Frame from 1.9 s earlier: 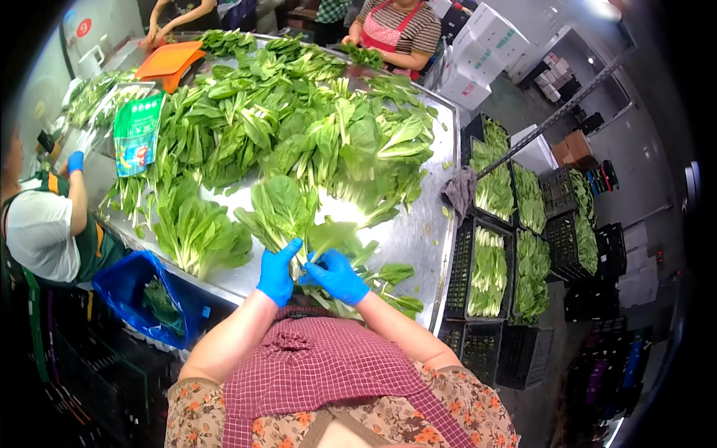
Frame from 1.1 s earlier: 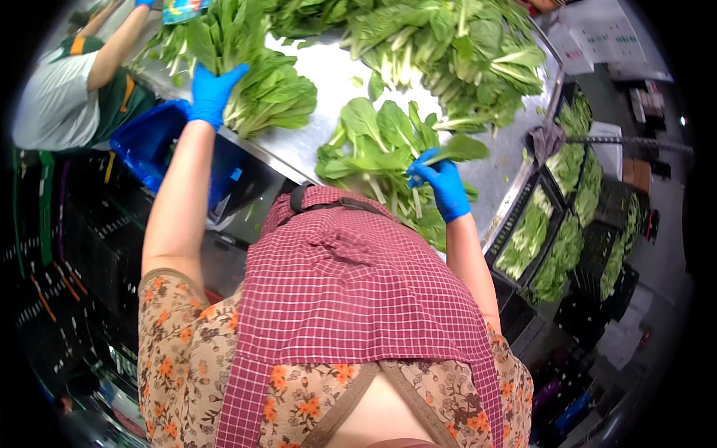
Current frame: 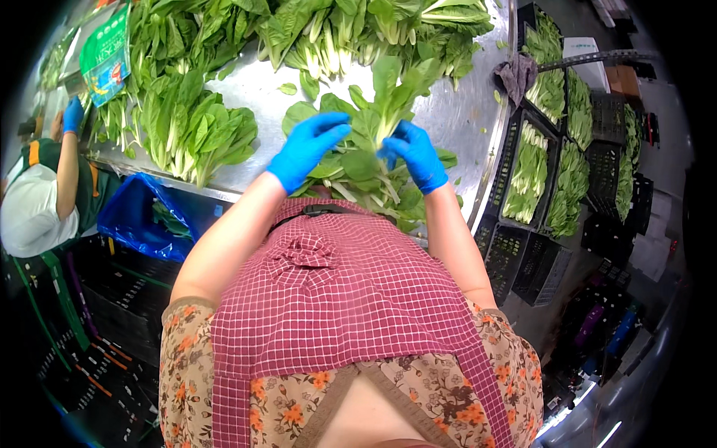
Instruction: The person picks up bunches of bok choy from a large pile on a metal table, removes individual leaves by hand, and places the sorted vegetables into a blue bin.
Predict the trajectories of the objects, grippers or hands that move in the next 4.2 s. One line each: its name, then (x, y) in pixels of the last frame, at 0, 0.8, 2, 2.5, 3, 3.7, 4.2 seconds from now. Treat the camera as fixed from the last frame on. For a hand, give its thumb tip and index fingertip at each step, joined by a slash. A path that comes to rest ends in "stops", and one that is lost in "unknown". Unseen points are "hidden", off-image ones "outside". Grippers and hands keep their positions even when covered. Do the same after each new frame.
bok choy bunch: (392, 99) (319, 111) (321, 89) (323, 99) (312, 90) (299, 100) (297, 104)
left hand: (345, 132)/(348, 118) (328, 127)/(330, 108) (329, 108)/(328, 91) (327, 117)/(336, 106) (316, 104)/(323, 93) (315, 107)/(310, 91) (313, 110)/(312, 98)
right hand: (385, 139)/(381, 135) (362, 148)/(362, 160) (373, 90)/(375, 88) (394, 42)/(407, 33) (405, 66)/(404, 63) (340, 143)/(354, 114) (349, 135)/(352, 126)

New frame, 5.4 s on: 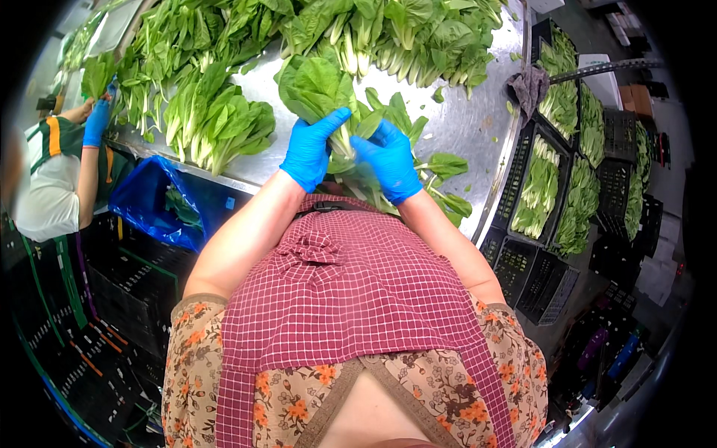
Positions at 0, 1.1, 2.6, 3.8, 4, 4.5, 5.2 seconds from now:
bok choy bunch: (319, 95) (341, 102) (171, 105) (196, 91) (196, 91) (196, 91) hidden
bok choy bunch: hidden hidden hidden (329, 89) (308, 92) (340, 89) (319, 93)
left hand: (343, 111)/(339, 97) (325, 105)/(341, 99) (178, 128)/(160, 114) (360, 114)/(362, 105) (344, 109)/(353, 100) (350, 128)/(357, 114) (348, 125)/(352, 111)
right hand: (356, 137)/(357, 124) (376, 124)/(360, 123) (402, 125)/(403, 118) (377, 129)/(376, 120) (382, 127)/(379, 131) (356, 136)/(369, 129) (394, 87)/(410, 74)

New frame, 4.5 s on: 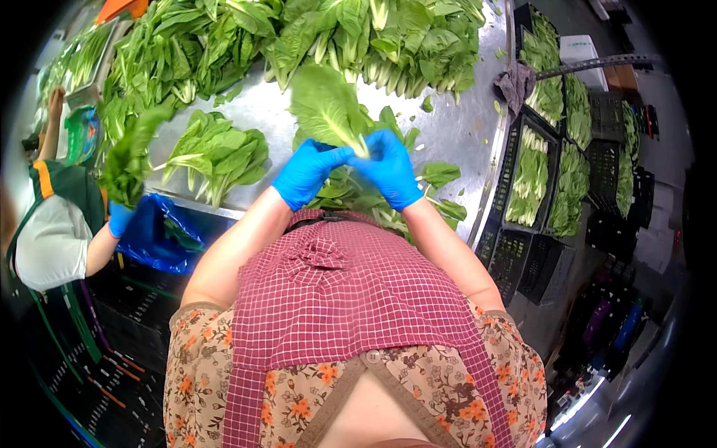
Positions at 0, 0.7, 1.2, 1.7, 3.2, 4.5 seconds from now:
bok choy bunch: (330, 112) (309, 117) (304, 104) (344, 98) (317, 98) (305, 79)
left hand: (345, 153)/(350, 135) (343, 149)/(345, 134) (339, 126)/(340, 117) (358, 120)/(362, 112) (337, 122)/(339, 117) (323, 109)/(330, 100)
right hand: (351, 159)/(363, 150) (383, 102)/(398, 87) (393, 59)/(409, 61) (384, 125)/(383, 127) (375, 139)/(369, 136) (357, 136)/(362, 147)

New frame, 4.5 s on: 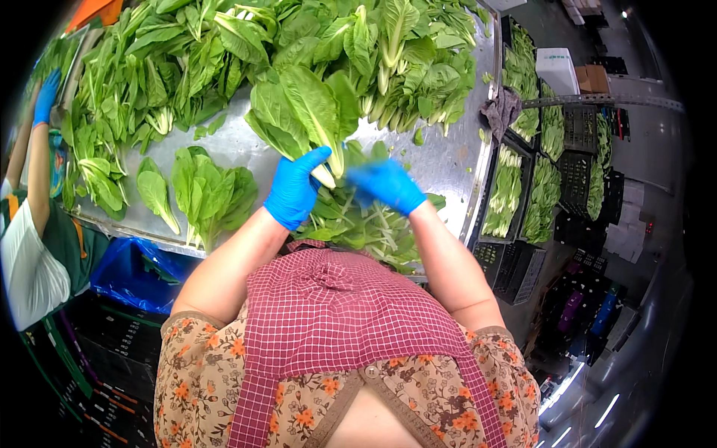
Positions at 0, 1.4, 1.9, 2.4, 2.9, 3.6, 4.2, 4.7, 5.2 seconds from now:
bok choy bunch: (303, 118) (302, 137) (168, 183) (158, 189) (158, 189) (158, 189) hidden hidden hidden
bok choy bunch: hidden hidden (344, 38) (346, 36) (309, 173) (261, 150) (311, 134) (306, 140) (315, 143)
left hand: (321, 150)/(326, 138) (320, 172)/(325, 152) (176, 216)/(144, 189) (229, 180)/(210, 147) (296, 183)/(304, 158) (281, 147)/(299, 139) (326, 161)/(326, 153) (327, 164)/(331, 159) (325, 171)/(332, 167)
right hand: (352, 174)/(355, 184) (353, 211)/(349, 207) (371, 163)/(371, 160) (353, 59)/(363, 49) (329, 179)/(318, 157) (349, 115)/(346, 116) (342, 166)/(345, 166) (357, 173)/(346, 175) (348, 181)/(351, 168)

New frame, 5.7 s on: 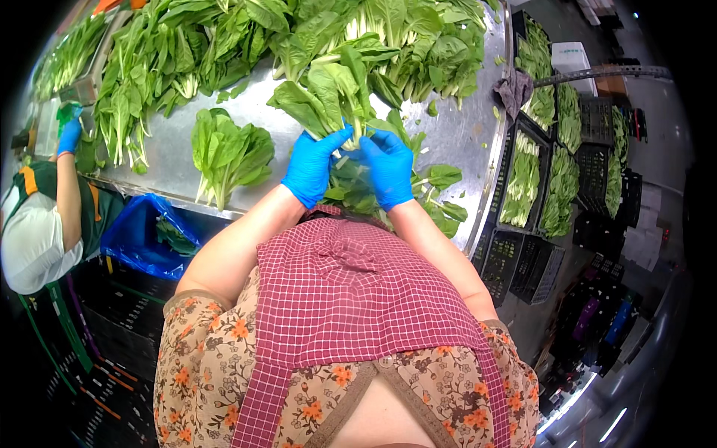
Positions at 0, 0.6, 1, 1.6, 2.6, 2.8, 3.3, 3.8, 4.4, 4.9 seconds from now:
bok choy leaves: hidden hidden hidden hidden (400, 117) (391, 115) (396, 106) (399, 132) (390, 149) (390, 148)
left hand: (344, 132)/(346, 120) (350, 138)/(347, 123) (348, 134)/(347, 120) (342, 130)/(340, 116) (337, 126)/(341, 116) (334, 125)/(341, 115) (337, 125)/(343, 113) (324, 122)/(332, 119) (341, 136)/(341, 123) (344, 135)/(341, 121)
right hand: (363, 140)/(365, 135) (355, 140)/(361, 135) (361, 141)/(361, 131) (349, 146)/(365, 141) (353, 145)/(358, 141) (351, 144)/(355, 138) (353, 141)/(359, 133) (349, 147)/(354, 139) (340, 159)/(346, 140) (339, 159)/(346, 136)

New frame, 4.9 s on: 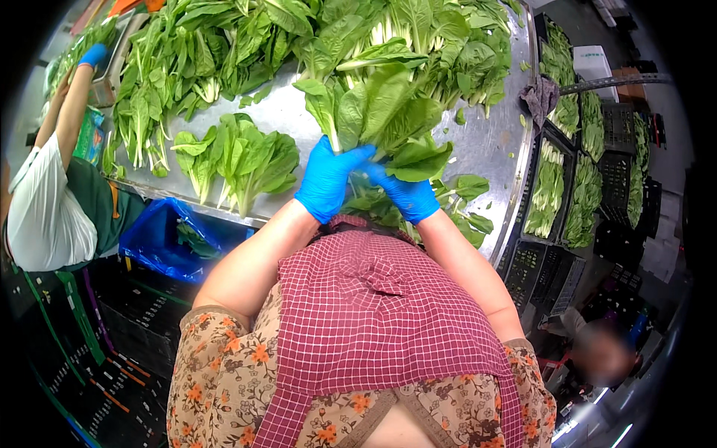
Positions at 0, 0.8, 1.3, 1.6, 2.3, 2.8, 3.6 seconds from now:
bok choy bunch: (358, 112) (342, 111) (306, 106) (200, 132) (221, 159) stops
bok choy leaves: (418, 157) (418, 125) (446, 129) (380, 186) (368, 188) stops
left hand: (371, 145)/(368, 129) (365, 144)/(362, 134) (327, 137)/(328, 123) (220, 162)/(213, 150) (209, 185)/(198, 181) (315, 120)/(310, 97) (322, 110)/(334, 101)
right hand: (365, 168)/(372, 145) (374, 157)/(376, 145) (403, 166)/(402, 151) (420, 205)/(418, 185) (406, 116)/(411, 117) (385, 97)/(392, 103) (408, 115)/(399, 127)

